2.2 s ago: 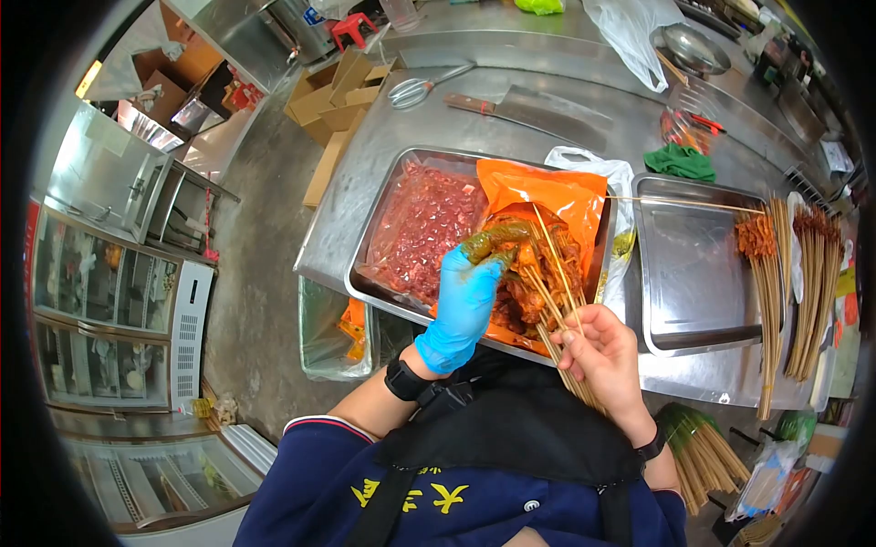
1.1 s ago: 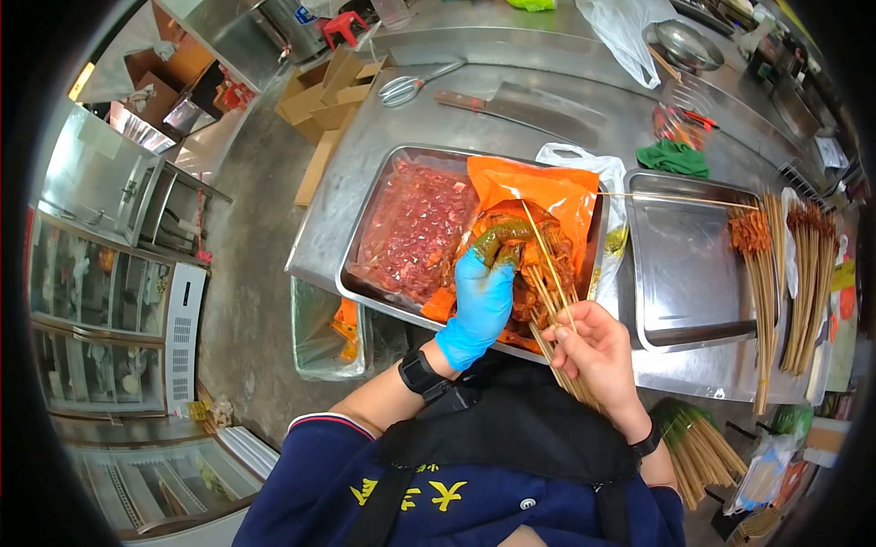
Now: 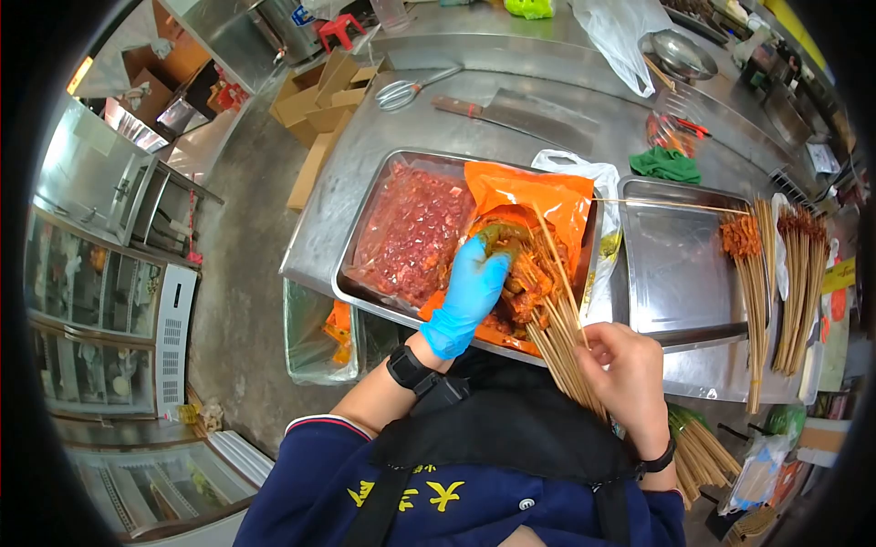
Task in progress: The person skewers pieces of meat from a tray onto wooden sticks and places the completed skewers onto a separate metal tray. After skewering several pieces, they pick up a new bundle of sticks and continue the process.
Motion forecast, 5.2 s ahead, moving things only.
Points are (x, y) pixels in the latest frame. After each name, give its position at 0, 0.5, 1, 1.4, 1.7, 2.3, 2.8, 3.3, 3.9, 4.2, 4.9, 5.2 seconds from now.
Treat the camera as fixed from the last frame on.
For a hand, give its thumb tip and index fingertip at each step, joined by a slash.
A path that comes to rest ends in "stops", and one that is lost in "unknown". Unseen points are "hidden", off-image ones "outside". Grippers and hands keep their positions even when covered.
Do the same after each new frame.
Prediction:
single wooden skewer: (569, 294) (582, 302) (678, 174) (712, 249) (691, 223) (643, 200) stops
single wooden skewer: (671, 204) (671, 204) (671, 204) (671, 204) (668, 206) (640, 210) stops
bundle of meat-loaded skewers: (563, 353) (563, 353) (563, 353) (563, 353) (563, 353) (562, 350) (598, 347) (766, 278) (764, 251) (779, 296) (739, 306) (731, 305)
left hand: (507, 256)/(517, 233) (531, 309)/(546, 278) (535, 311)/(552, 281) (440, 276)/(450, 258) (419, 285)/(429, 267) (425, 274)/(433, 257) (413, 278)/(423, 261) (423, 275)/(434, 263) (390, 286)/(399, 269) (411, 276)/(418, 257) (466, 280)/(475, 265) (444, 272)/(450, 253)
right hand: (583, 348)/(589, 340) (596, 352)/(591, 346) (694, 195)/(680, 176) (690, 239)/(678, 229) (644, 213)/(633, 208) (569, 418)/(590, 369) (640, 381)/(645, 356) (830, 302)/(828, 274) (768, 241)/(769, 242) (802, 320)/(802, 309) (731, 347)/(755, 320) (680, 269)/(682, 256)

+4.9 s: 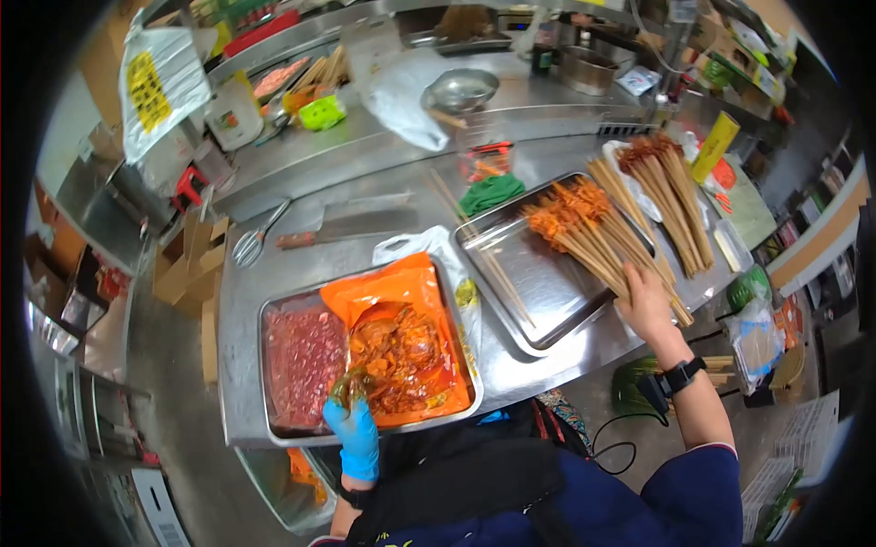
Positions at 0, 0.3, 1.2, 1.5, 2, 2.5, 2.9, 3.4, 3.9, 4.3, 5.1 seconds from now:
single wooden skewer: (485, 249) (485, 249) (463, 264) (455, 298) (548, 315) (557, 312) (557, 312) (552, 330) (340, 280) (304, 267) (304, 267)
single wooden skewer: (480, 254) (480, 254) (460, 269) (452, 302) (550, 320) (550, 313) (550, 313) (549, 334) (336, 286) (309, 271) (309, 271)
left hand: (356, 387)/(357, 372) (337, 389)/(334, 372) (329, 400)/(326, 385) (338, 394)/(336, 378) (330, 391)/(331, 377) (378, 380)/(381, 366) (401, 359)/(404, 346) (413, 350)/(410, 339) (414, 359)/(411, 342) (416, 363)/(411, 346) (413, 367)/(394, 339)
right hand: (620, 298)/(628, 264) (527, 277)/(525, 265) (478, 283)/(467, 283) (469, 316)/(457, 317) (560, 334)/(554, 341) (585, 316)/(589, 299) (669, 405)/(666, 403) (597, 402)/(597, 386) (405, 293)/(402, 290) (363, 225)/(356, 200) (655, 440)/(653, 443)

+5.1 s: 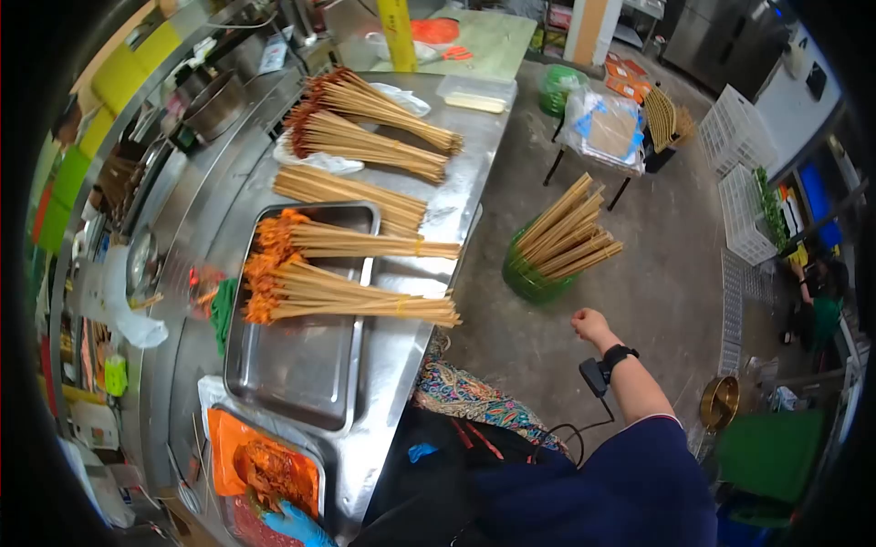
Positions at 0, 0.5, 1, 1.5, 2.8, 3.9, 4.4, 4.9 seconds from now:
bundle of bare wooden sticks: hidden hidden hidden (563, 334) (605, 327) (222, 486) (282, 519) (295, 518)
green bucket of stick bundles: (539, 267) (535, 258) (528, 266) (514, 333) (514, 333) (514, 333) hidden hidden
left hand: (277, 501)/(252, 494) (283, 511)/(262, 513) (275, 487)/(252, 486) (279, 493)/(254, 487) (304, 507)/(267, 498) (299, 523)/(268, 515) (260, 540)/(256, 524) (269, 528)/(266, 514)
right hand: (571, 322)/(574, 324) (551, 282)/(551, 276) (539, 305)/(539, 288) (531, 353)/(526, 342) (598, 372)/(602, 356) (221, 499)/(230, 479) (291, 531)/(297, 528) (311, 536)/(313, 529)

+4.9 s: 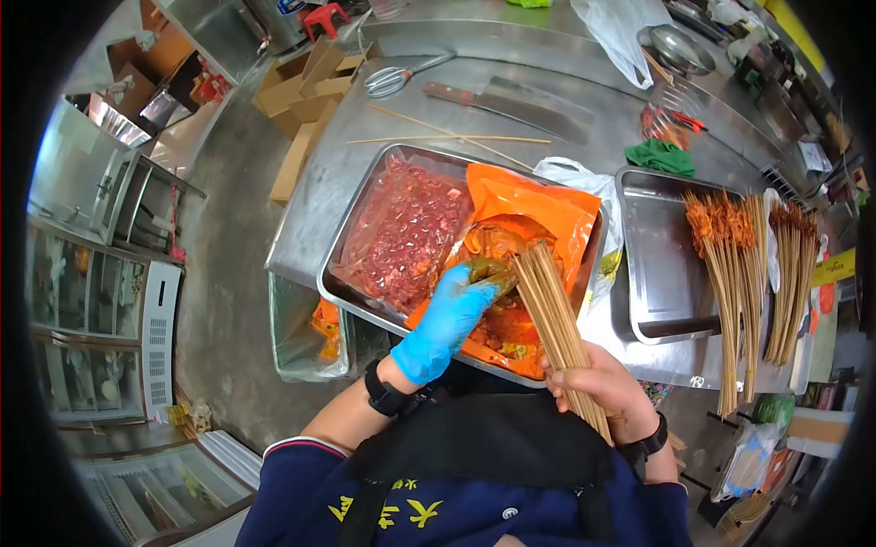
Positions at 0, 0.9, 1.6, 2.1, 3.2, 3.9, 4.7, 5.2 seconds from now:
bundle of bare wooden sticks: (564, 345) (561, 337) (580, 343) (609, 335) (575, 334) (572, 338) (573, 337) (581, 337)
orange marinated meat piece: hidden hidden hidden (425, 260) (483, 260) (470, 253) (486, 248) (495, 258)
left hand: (500, 282)/(511, 269) (502, 280)/(518, 271) (507, 291)/(520, 286) (421, 251)/(431, 241) (471, 269)/(474, 250) (465, 255)/(469, 232) (484, 247)/(486, 231) (479, 254)/(487, 236)
right hand: (556, 378)/(544, 364) (560, 375)/(542, 357) (574, 379)/(562, 364) (602, 367)/(593, 351) (571, 378)/(561, 368) (566, 377)/(556, 366) (568, 380)/(558, 369) (573, 375)/(565, 364)

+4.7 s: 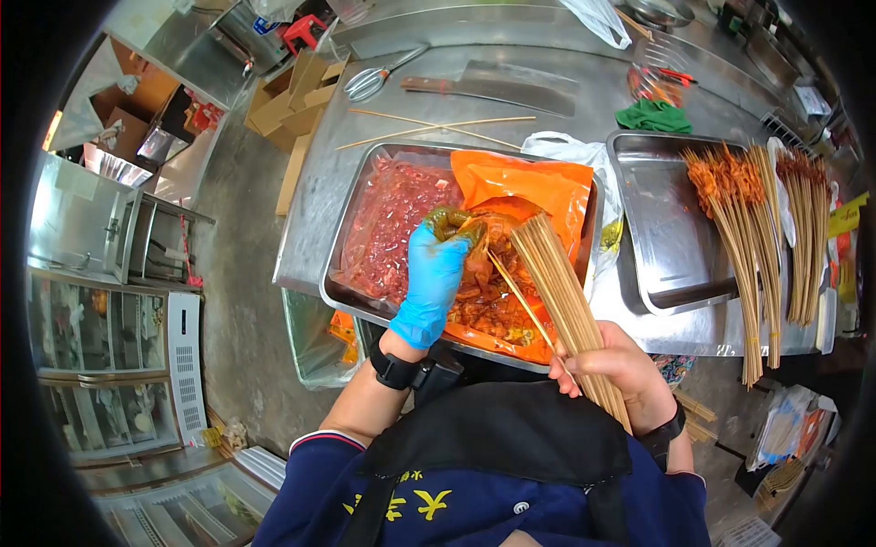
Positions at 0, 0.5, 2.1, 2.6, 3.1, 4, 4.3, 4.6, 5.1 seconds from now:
orange marinated meat piece: (472, 235) (481, 244) (498, 251) (497, 250) (489, 242) (503, 258) (508, 259) (503, 264) (513, 259)
left hand: (471, 234)/(470, 218) (462, 242)/(470, 223) (494, 271)/(501, 241) (490, 261)/(499, 233) (452, 228)/(474, 214) (499, 281)/(501, 246) (479, 242)/(491, 223) (472, 242)/(488, 233) (488, 252)/(500, 231)

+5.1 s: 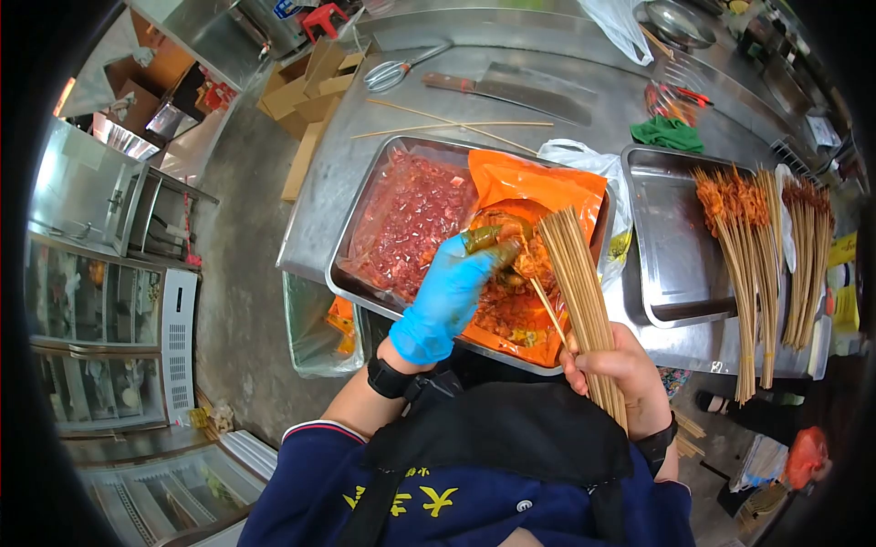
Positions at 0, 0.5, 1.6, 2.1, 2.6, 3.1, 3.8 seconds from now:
orange marinated meat piece: (528, 260) (555, 289) hidden hidden hidden hidden hidden
orange marinated meat piece: hidden hidden hidden hidden hidden (522, 285) (463, 270)
left hand: (505, 251)/(517, 231) (534, 285)/(549, 261) (520, 272)/(538, 260) (517, 272)/(529, 275) (522, 278)/(534, 277) (524, 282)/(534, 282) (462, 281)/(468, 267)

